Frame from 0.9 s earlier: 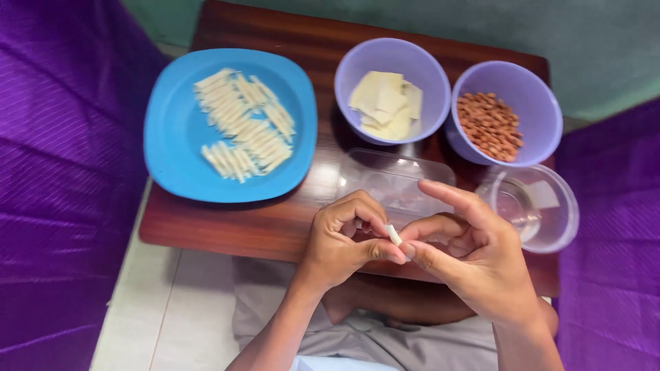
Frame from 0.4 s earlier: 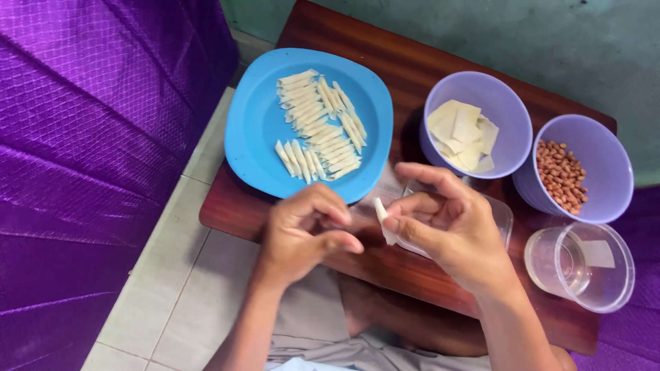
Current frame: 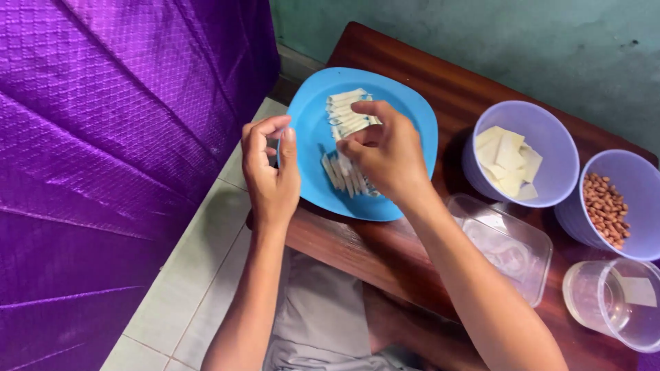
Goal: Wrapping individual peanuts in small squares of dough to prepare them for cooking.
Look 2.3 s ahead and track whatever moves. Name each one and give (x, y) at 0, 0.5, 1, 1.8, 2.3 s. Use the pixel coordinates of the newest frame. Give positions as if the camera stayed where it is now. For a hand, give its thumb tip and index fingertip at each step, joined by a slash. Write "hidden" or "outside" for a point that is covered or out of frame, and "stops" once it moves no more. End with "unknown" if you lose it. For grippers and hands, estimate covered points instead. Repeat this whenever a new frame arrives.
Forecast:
small rolled dough stick: (343, 162) (311, 159) (323, 169) stops
left hand: (289, 126)/(290, 120) (279, 123)/(287, 116) (299, 129)/(304, 121) (446, 162)/(457, 148) (558, 124)/(563, 118)
right hand: (341, 148)/(351, 109) (319, 164)/(314, 123) (365, 164)/(364, 128) (603, 141)/(590, 148) (502, 174)/(515, 154)

